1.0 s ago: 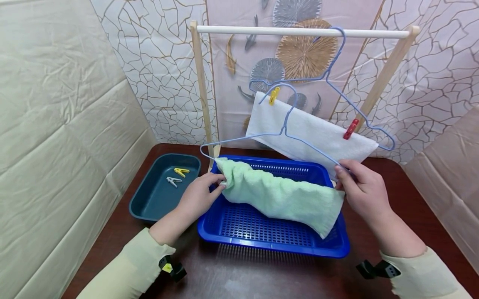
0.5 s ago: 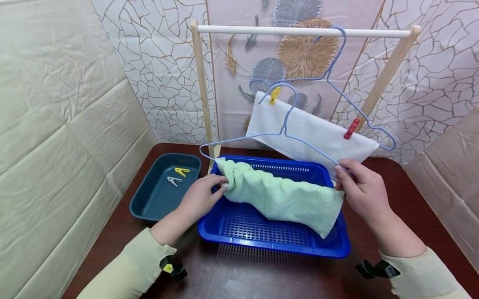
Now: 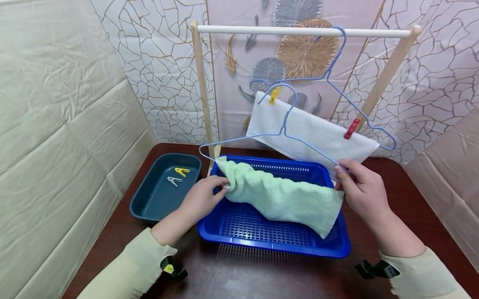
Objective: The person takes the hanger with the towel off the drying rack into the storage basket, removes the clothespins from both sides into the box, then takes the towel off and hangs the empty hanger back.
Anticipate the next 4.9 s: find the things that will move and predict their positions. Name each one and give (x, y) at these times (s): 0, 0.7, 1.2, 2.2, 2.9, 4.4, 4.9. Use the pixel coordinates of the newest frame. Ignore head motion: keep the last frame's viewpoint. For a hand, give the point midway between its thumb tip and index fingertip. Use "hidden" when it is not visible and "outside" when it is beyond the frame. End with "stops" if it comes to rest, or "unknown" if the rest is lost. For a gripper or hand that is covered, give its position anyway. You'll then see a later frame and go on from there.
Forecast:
left hand: (235, 187) (237, 190) (237, 191) (238, 192) (237, 192) (219, 158) (216, 157)

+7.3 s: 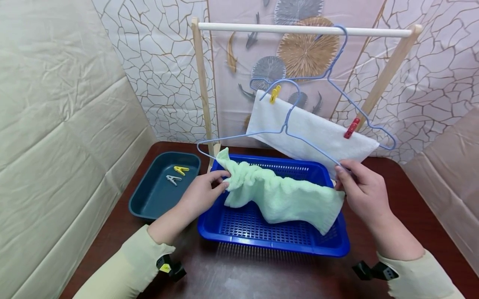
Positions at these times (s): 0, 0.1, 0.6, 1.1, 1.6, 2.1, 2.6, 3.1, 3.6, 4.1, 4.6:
left hand: (235, 178) (235, 179) (237, 183) (239, 185) (240, 189) (241, 190) (234, 178) (223, 165) (222, 163) (225, 168) (229, 173)

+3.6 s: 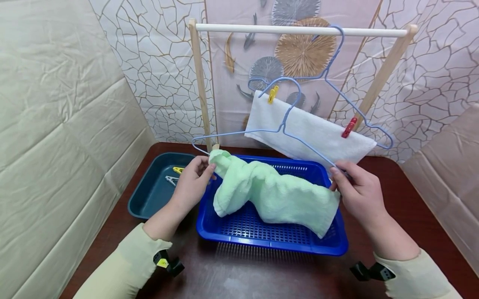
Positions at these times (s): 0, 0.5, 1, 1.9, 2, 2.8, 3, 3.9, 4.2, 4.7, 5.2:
left hand: (221, 163) (223, 168) (228, 173) (234, 184) (233, 185) (233, 188) (233, 189) (236, 189) (235, 188) (233, 182) (230, 172)

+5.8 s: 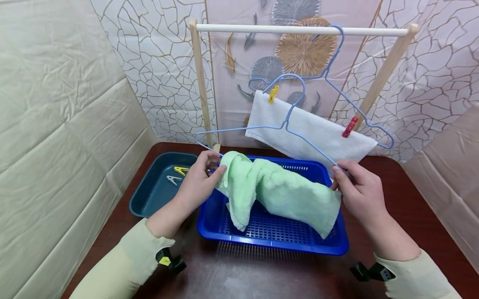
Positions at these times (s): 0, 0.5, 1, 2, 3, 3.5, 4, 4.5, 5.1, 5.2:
left hand: (228, 161) (229, 163) (230, 166) (237, 179) (238, 184) (238, 188) (237, 185) (238, 174) (244, 168) (244, 167)

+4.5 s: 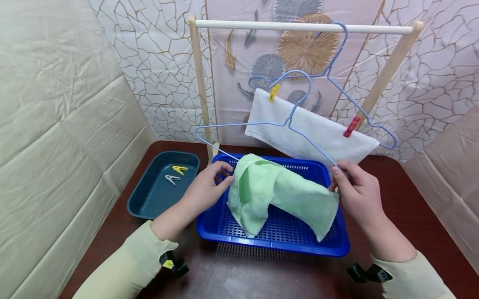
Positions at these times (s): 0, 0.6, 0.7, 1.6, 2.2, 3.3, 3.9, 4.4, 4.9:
left hand: (238, 174) (244, 168) (244, 167) (246, 175) (245, 181) (246, 190) (245, 180) (253, 170) (254, 173)

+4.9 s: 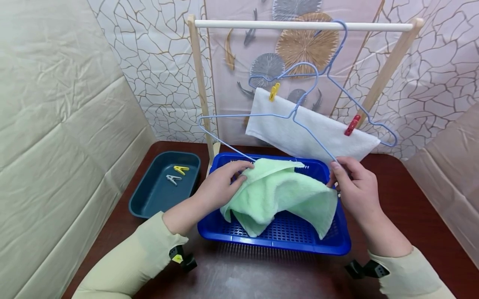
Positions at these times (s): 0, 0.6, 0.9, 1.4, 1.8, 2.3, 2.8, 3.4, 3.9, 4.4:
light green towel: (277, 194) (277, 194) (270, 214) stops
blue wire hanger: (291, 118) (296, 116) (301, 114) (298, 116) (302, 107) (291, 95) (270, 74) (263, 74) (254, 83) (255, 87)
left hand: (255, 172) (254, 180) (250, 186) (245, 185) (238, 173) (215, 125) (211, 98) stops
right hand: (335, 164) (336, 163) (339, 163) (339, 161) (346, 155) (339, 132) (320, 102) (308, 101) (300, 104) (303, 108)

